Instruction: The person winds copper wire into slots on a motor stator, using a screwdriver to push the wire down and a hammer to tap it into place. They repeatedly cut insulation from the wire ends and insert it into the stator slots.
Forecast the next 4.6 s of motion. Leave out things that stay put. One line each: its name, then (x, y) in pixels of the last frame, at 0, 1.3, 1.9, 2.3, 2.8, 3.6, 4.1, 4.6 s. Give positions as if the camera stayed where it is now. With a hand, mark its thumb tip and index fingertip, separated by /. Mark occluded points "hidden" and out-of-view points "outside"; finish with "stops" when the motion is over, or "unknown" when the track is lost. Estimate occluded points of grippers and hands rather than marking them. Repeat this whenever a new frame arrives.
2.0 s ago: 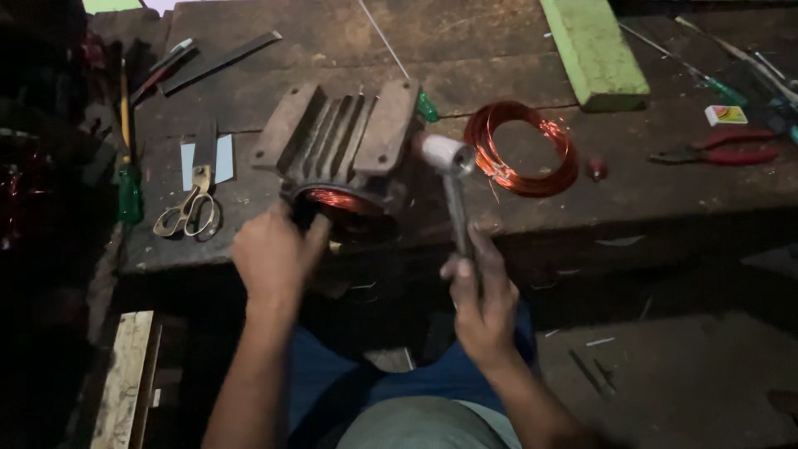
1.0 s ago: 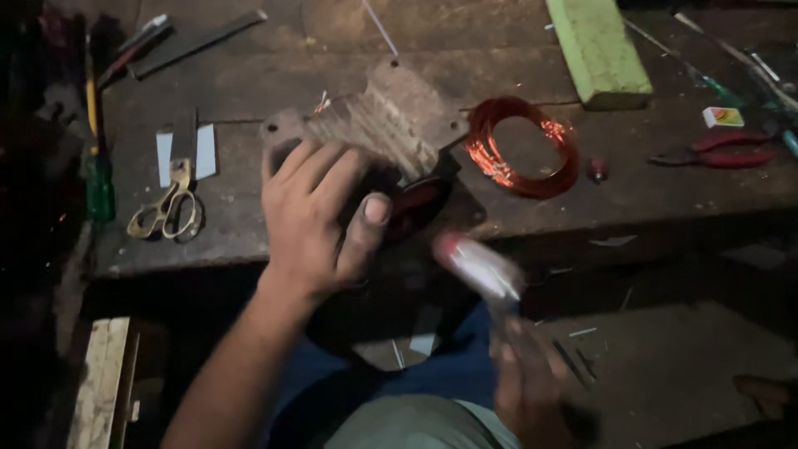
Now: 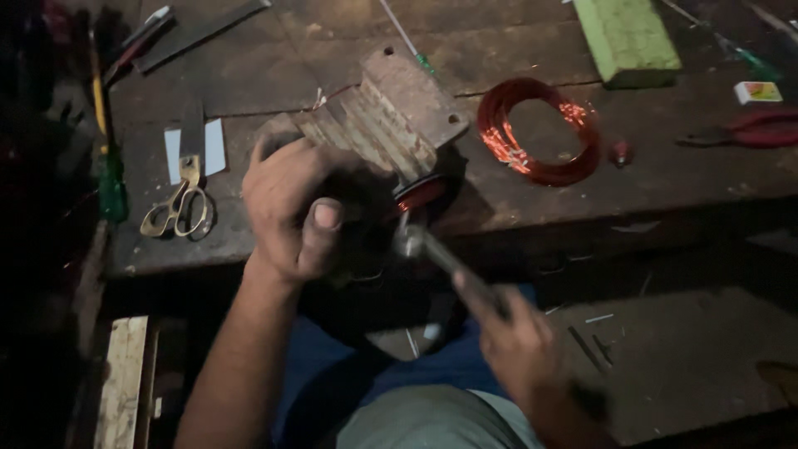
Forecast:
metal-handled mallet: (451, 268) (369, 334) (351, 314) (290, 370) (289, 368) (287, 364) (279, 375) (286, 370)
red mallet tip: (620, 153) (620, 153) (588, 208) (439, 341) (432, 341) (439, 337) (439, 344) (445, 341)
left hand: (332, 206)/(360, 170) (352, 280)/(374, 272) (355, 306)/(362, 270) (398, 354)/(417, 295) (397, 346)/(417, 295) (410, 350)/(418, 296) (397, 346)/(410, 289) (406, 348)/(421, 293)
right hand: (489, 320)/(464, 295) (478, 330)/(477, 310) (588, 227)/(596, 195) (444, 358)/(444, 331) (433, 364)/(435, 322) (432, 360)/(460, 325) (443, 350)/(463, 332) (430, 367)/(432, 337)

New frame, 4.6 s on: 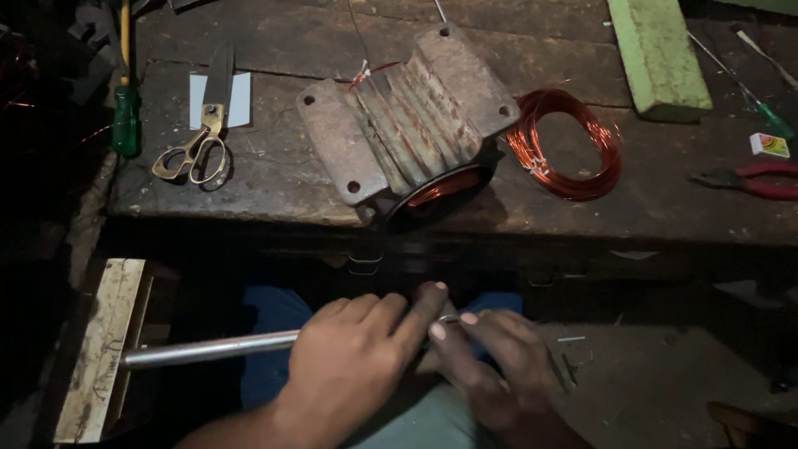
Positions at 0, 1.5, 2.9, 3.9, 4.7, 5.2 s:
finned metal motor stator: (408, 128) (408, 128) (408, 128) (417, 109) (369, 119) (379, 104)
metal-handled mallet: (287, 339) (322, 329) (480, 335) (539, 310) (498, 291) (712, 236)
red mallet tip: (451, 334) (453, 361) (440, 300) (515, 259) (440, 230) (690, 170)
left hand: (409, 337)/(433, 284) (439, 356)/(452, 305) (441, 329)/(441, 286) (379, 134)/(383, 135) (421, 103)/(445, 25) (413, 125)/(414, 49)
right hand: (427, 358)/(438, 329) (463, 378)/(465, 329) (458, 346)/(448, 357) (515, 328)/(501, 310) (483, 304)/(493, 280) (694, 265)/(716, 248)

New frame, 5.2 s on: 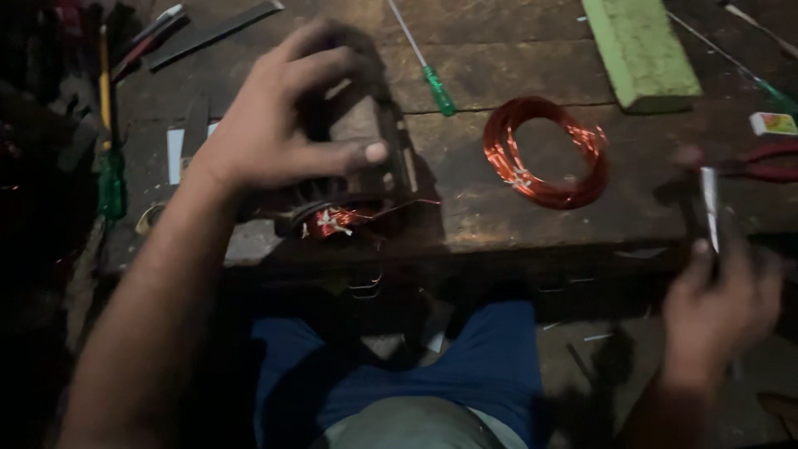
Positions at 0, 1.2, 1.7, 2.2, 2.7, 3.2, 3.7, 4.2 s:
red mallet tip: (688, 158) (635, 140) stops
copper wire coil: (546, 152) (549, 147) (640, 114) (615, 341) (500, 359) (509, 339) (568, 336) (429, 329)
left hand: (374, 158)/(366, 83) (341, 79)/(326, 63) (469, 306)/(484, 293) (519, 405)/(542, 339) (479, 319)/(472, 348) (488, 292)/(483, 324) (484, 330)/(492, 323) (401, 320)/(436, 338)
right hand: (704, 259)/(726, 239) (545, 186)/(550, 171) (699, 143)/(687, 126) (740, 418)/(710, 351) (535, 347)/(516, 329) (553, 340)/(565, 333) (573, 382)/(586, 373) (463, 394)/(476, 342)

